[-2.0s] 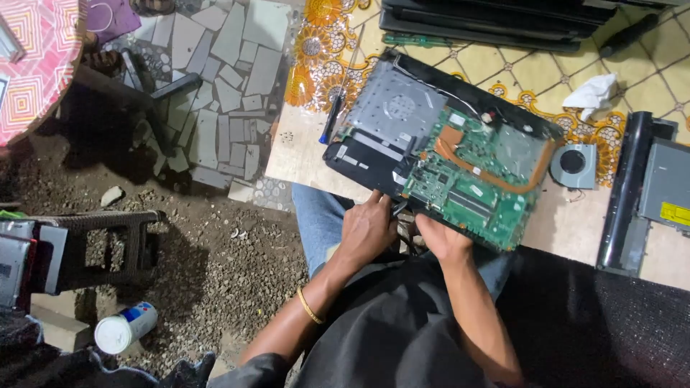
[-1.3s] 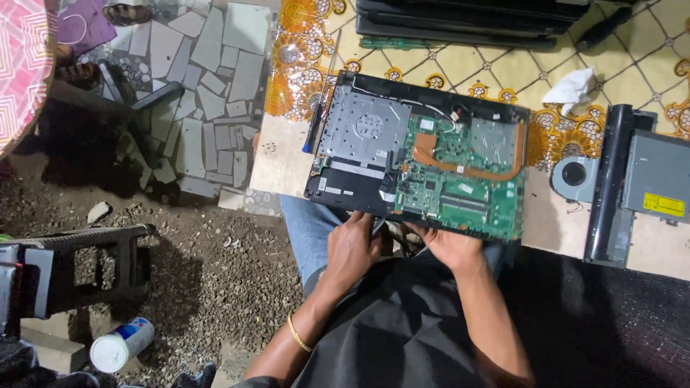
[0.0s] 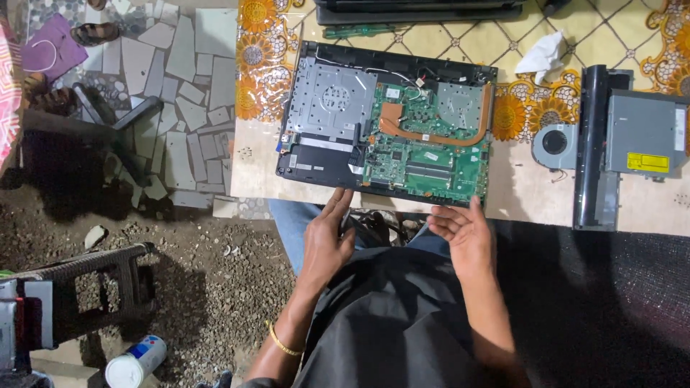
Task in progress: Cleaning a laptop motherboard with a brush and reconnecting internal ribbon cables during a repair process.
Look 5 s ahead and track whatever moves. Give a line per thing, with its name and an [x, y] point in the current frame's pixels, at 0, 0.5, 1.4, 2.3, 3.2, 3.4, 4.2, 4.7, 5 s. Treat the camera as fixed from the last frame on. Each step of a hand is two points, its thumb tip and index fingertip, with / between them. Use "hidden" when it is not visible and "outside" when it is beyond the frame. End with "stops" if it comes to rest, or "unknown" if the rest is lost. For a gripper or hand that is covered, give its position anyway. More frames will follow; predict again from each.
open laptop with exposed motherboard: [387, 124] [404, 126] [395, 125] stops
black-handled paintbrush: hidden [357, 223] [430, 114] [486, 95] [353, 200] [331, 166] [356, 124] [334, 198] [328, 118]
left hand: [347, 235]/[352, 190] [361, 233]/[368, 195] [427, 116]/[421, 124] [480, 106]/[480, 106] [313, 215]/[322, 232] [302, 191]/[316, 194] [340, 135]/[344, 155] [323, 176]/[340, 213] [304, 134]/[311, 122]
right hand: [476, 200]/[446, 208] [495, 190]/[467, 209] [476, 198]/[463, 218] [471, 202]/[449, 217] [478, 198]/[456, 217] stops

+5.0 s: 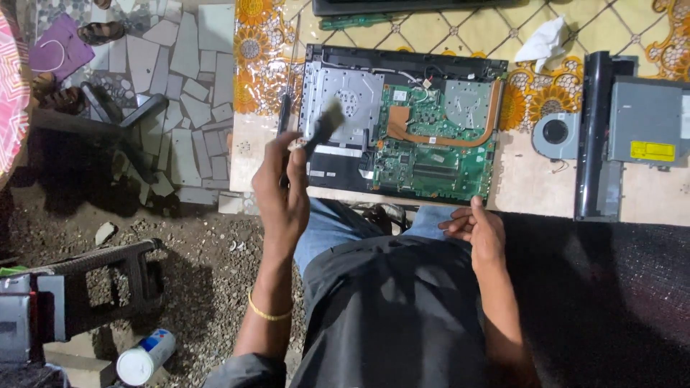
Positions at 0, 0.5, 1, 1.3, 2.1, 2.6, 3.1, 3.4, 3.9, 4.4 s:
black-handled paintbrush: [319, 134] [316, 74] [325, 43] [395, 55] [257, 171] [273, 171] [235, 104] [263, 44] stops
thin white antenna cable: [402, 73] [402, 73] [402, 73] [399, 73] [392, 71] [385, 70] [388, 68] stops
left hand: [296, 151]/[303, 136] [322, 108]/[322, 100] [318, 65]/[320, 54] [411, 81]/[415, 74] [241, 211]/[248, 203] [255, 209]/[261, 201] [241, 145]/[231, 132] [266, 82]/[258, 64] [282, 84]/[281, 69] [383, 120]/[384, 111]
right hand: [479, 198]/[456, 216] [475, 198]/[454, 218] [479, 198]/[458, 219] [479, 198]/[457, 218] [414, 97]/[417, 86] [406, 92]/[403, 87] stops

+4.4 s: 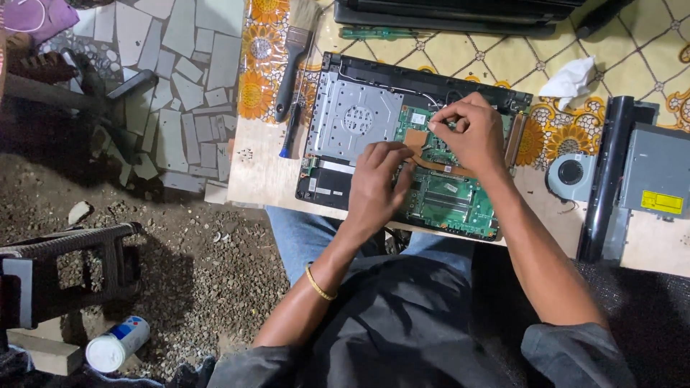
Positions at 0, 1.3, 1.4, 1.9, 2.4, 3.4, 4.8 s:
left hand: [415, 164]/[416, 154] [407, 128]/[417, 112] [406, 127]/[416, 113] [405, 127]/[415, 113] [403, 126]/[412, 115] stops

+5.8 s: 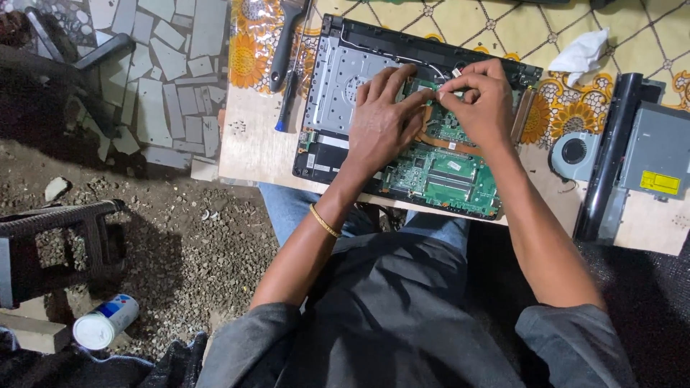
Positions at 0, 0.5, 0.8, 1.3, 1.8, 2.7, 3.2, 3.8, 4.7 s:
left hand: [425, 109]/[429, 93] [402, 96]/[410, 82] [402, 96]/[411, 81] [400, 98]/[410, 82] [401, 99]/[410, 84] [398, 98]/[409, 84] [399, 99]/[409, 86] [400, 99]/[409, 85] [401, 104]/[410, 94]

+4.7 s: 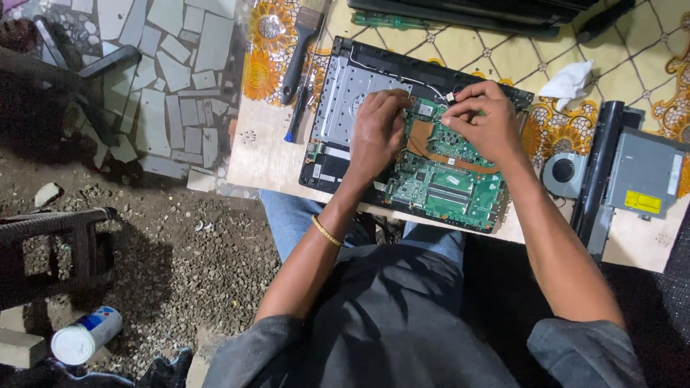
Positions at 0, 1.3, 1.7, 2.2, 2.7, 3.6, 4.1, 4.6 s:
left hand: [405, 116]/[413, 108] [402, 116]/[414, 107] [403, 117]/[415, 107] [399, 119]/[410, 106] [399, 118]/[410, 106] [397, 118]/[409, 106] [407, 127]/[431, 110] [430, 109]/[430, 105]

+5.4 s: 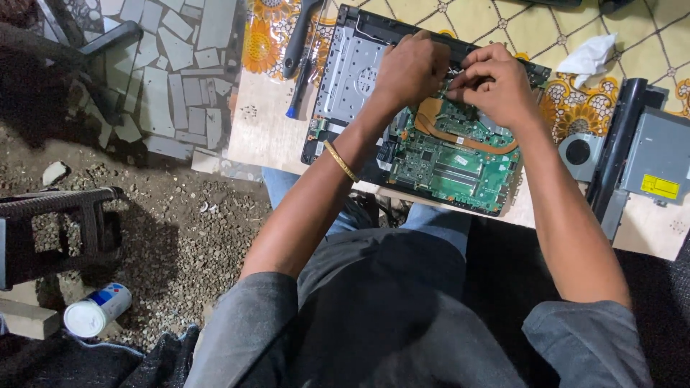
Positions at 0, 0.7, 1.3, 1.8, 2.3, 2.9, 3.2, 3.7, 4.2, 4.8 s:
thin white antenna cable: [451, 70] [448, 68] [449, 67] [451, 66] [451, 65] [446, 53] [446, 53] [446, 53] [445, 52] [440, 57]
left hand: [436, 70]/[438, 73] [430, 78]/[436, 76] [433, 75]/[435, 75] [435, 81]/[438, 74] [443, 72]/[442, 65] [404, 95]/[409, 90] [403, 97]/[408, 89] [403, 96]/[408, 89] [403, 96]/[407, 88] [403, 100]/[408, 98]

